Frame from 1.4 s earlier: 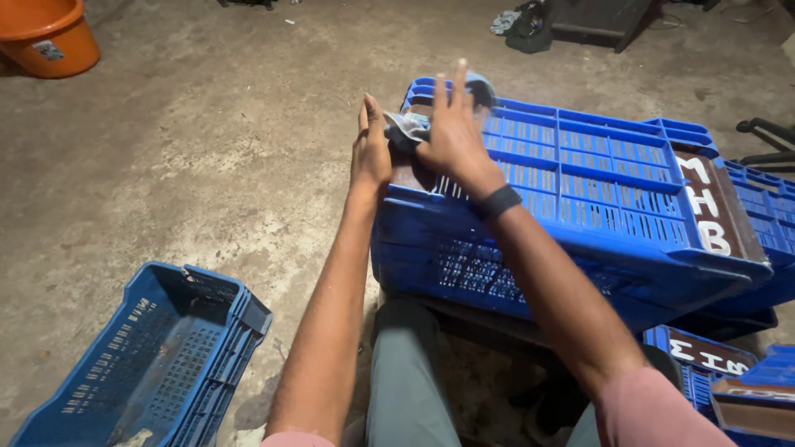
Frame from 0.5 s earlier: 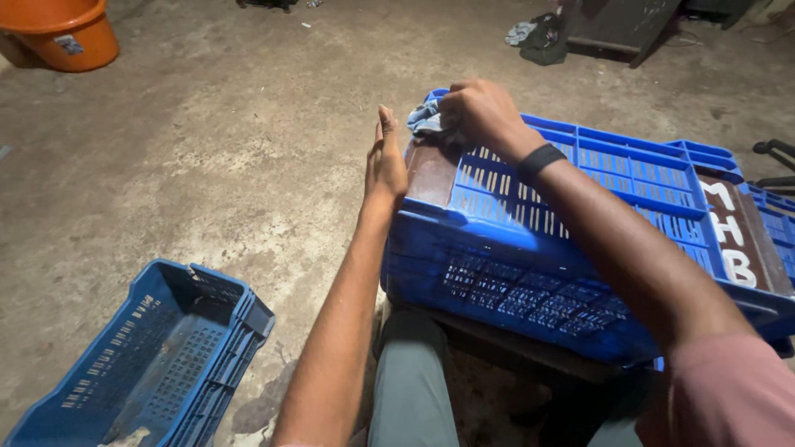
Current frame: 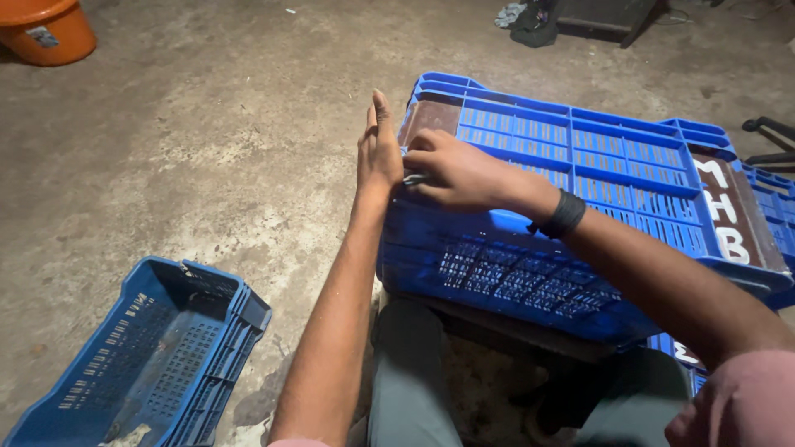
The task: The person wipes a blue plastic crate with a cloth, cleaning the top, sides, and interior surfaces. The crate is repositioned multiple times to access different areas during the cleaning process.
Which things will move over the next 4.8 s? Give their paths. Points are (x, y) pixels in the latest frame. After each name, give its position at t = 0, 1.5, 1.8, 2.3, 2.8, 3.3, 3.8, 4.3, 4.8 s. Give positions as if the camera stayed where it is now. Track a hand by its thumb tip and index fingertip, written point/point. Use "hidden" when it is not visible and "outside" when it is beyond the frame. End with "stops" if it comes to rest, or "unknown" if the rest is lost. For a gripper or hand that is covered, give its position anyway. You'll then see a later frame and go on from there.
blue plastic crate with brown corners and MHB lettering: (571, 221) (547, 217) (538, 218) (538, 218) (537, 219) (547, 220) (541, 223) (554, 226) (549, 225)
light blue cloth: (414, 178) (486, 166) (651, 197) (499, 185) (664, 175) (580, 135) (651, 140) (639, 146) (577, 120)
left hand: (376, 97)/(373, 97) (414, 100)/(414, 108) (421, 110)/(413, 106) (466, 132)/(448, 100) (468, 135)/(445, 104) (461, 138)/(445, 111) (455, 135)/(441, 111) (473, 142)/(459, 117) (462, 142)/(448, 120)
right hand: (420, 193)/(405, 168) (493, 191)/(484, 175) (657, 215)/(644, 186) (513, 204)/(493, 169) (697, 192)/(687, 165) (555, 160)/(545, 130) (702, 151)/(703, 119) (609, 144)/(616, 144) (589, 139)/(573, 124)

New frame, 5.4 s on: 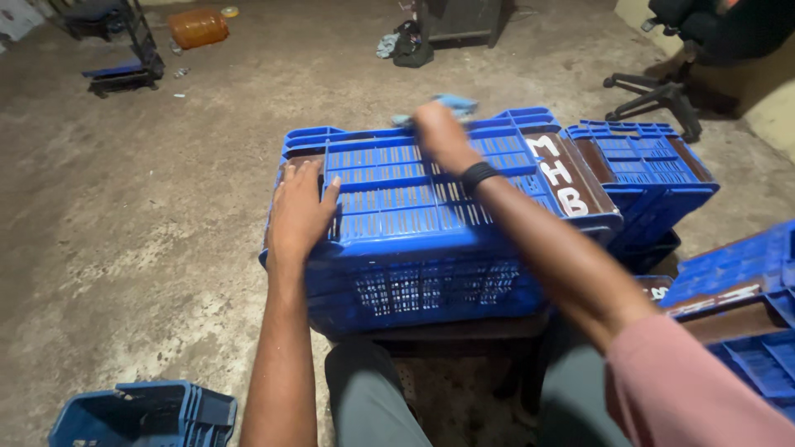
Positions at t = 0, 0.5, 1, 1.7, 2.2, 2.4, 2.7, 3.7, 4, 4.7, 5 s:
light blue cloth: (445, 110) (440, 116) (354, 122) (413, 115) (294, 121) (314, 125) (328, 123) (364, 148) (355, 153) (362, 143) (392, 141)
left hand: (337, 181)/(317, 163) (333, 178)/(312, 161) (331, 174)/(309, 160) (329, 166)/(308, 150) (291, 152)/(280, 152) (293, 148)/(284, 149) (301, 146)/(289, 146) (313, 144)/(291, 145) (303, 144)/(291, 154) stops
right hand: (422, 126)/(418, 126) (453, 136)/(436, 126) (367, 144)/(348, 136) (427, 147)/(419, 133) (291, 150)/(275, 142) (341, 142)/(326, 139) (361, 146)/(329, 130) (394, 165)/(365, 135) (385, 170)/(352, 158) (361, 179)/(329, 161) (424, 159)/(397, 145)

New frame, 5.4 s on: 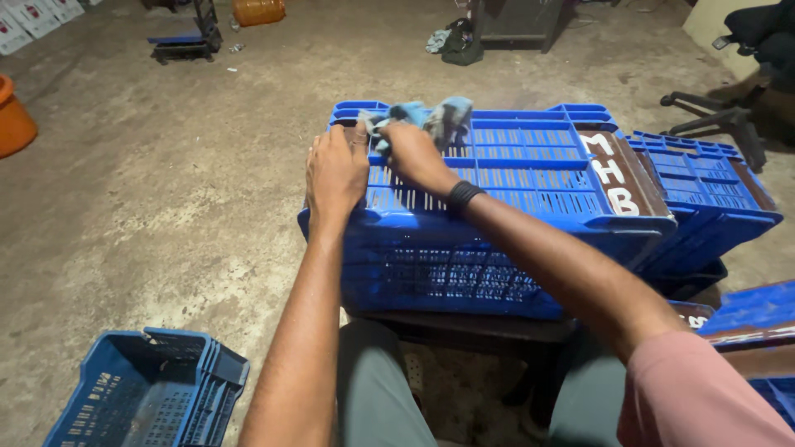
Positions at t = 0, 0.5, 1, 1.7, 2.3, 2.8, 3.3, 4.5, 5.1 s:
light blue cloth: (422, 122) (501, 128) (491, 131) (524, 115) (566, 117) (554, 176) (478, 187) (433, 162) (464, 198)
right hand: (397, 152)/(383, 132) (537, 162)/(514, 149) (499, 172)/(469, 142) (512, 139)/(500, 114) (591, 169)/(555, 142) (586, 231)/(553, 199) (479, 253)/(453, 216) (436, 213)/(428, 162) (517, 245)/(482, 206)

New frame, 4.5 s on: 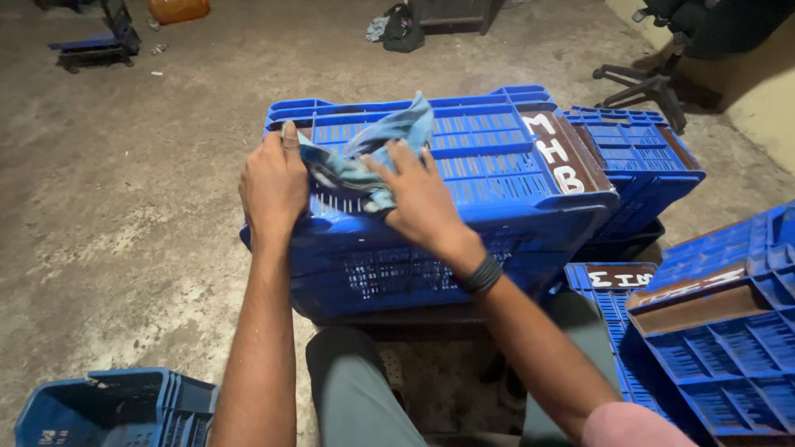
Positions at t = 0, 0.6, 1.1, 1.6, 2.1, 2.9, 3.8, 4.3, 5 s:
blue plastic crate with brown corners and MHB lettering: (425, 207) (431, 210) (431, 205) (445, 205) (448, 210) (438, 208) (429, 214) (431, 218) (437, 216)
light blue cloth: (369, 155) (404, 190) (331, 154) (346, 147) (434, 211) (394, 181) (514, 151) (518, 107) (299, 152)
left hand: (290, 125)/(288, 149) (294, 126)/(293, 147) (255, 128)/(285, 128) (232, 130)/(253, 130) (242, 130)/(266, 135) (256, 124)/(275, 144) (299, 141)/(290, 150) (314, 144)/(298, 146) (268, 139)/(265, 120)
right hand: (379, 207)/(364, 156) (462, 231)/(422, 196) (328, 196)/(300, 165) (291, 198)/(285, 187) (509, 226)/(459, 209) (441, 229)/(412, 214) (563, 207)/(536, 160) (544, 127)/(534, 101) (302, 219)/(278, 197)

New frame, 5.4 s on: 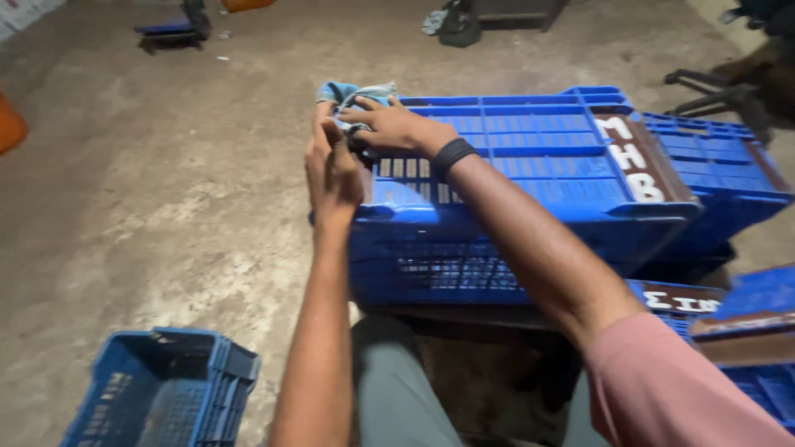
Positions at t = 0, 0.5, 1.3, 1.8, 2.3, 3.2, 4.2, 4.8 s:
blue plastic crate with brown corners and MHB lettering: (499, 201) (505, 203) (500, 202) (505, 208) (476, 213) (485, 162) (497, 120) (517, 134)
light blue cloth: (355, 106) (357, 160) (429, 122) (571, 204) (681, 145) outside (407, 102) (407, 105)
left hand: (327, 121)/(330, 93) (286, 123)/(310, 108) (316, 121)/(338, 118) (312, 123)/(334, 125) (279, 130)/(306, 132) (564, 345)/(506, 288) (471, 226)/(468, 222) (473, 214)/(472, 207)
right hand: (354, 134)/(337, 114) (384, 205)/(354, 196) (434, 165)/(415, 136) (630, 268)/(600, 247) (696, 154)/(686, 146) outside (418, 208)/(407, 201) (426, 133)/(416, 100)

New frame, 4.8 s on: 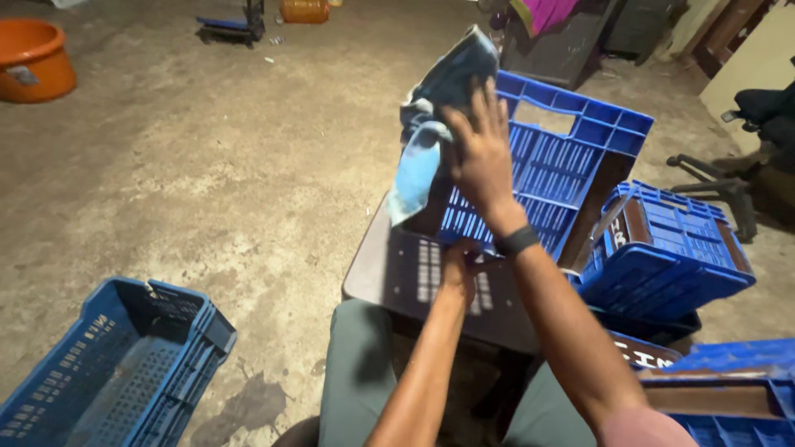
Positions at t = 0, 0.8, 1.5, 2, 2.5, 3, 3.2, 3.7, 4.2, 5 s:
blue plastic crate with brown corners and MHB lettering: (528, 174) (514, 175) (522, 175) (509, 198) (500, 188) (508, 175) (499, 177) (516, 188) (518, 192) (530, 208)
light blue cloth: (437, 122) (416, 137) (443, 196) (618, 181) (562, 261) (616, 177) (567, 247) (580, 148) (524, 261) (503, 151)
left hand: (474, 237)/(475, 231) (464, 239)/(467, 231) (476, 241)/(482, 231) (467, 265)/(476, 252) (460, 254)/(469, 238) (459, 239)/(473, 231) (459, 244)/(467, 242) (481, 263)/(486, 261) (448, 239)/(481, 238) (466, 258)/(501, 256)
right hand: (448, 149)/(446, 119) (436, 165)/(434, 163) (470, 231)/(466, 211) (632, 200)/(643, 195) (576, 294)/(577, 279) (625, 207)/(627, 197) (571, 286)/(573, 264) (584, 156)/(594, 132) (516, 297)/(517, 281) (481, 149)/(483, 129)

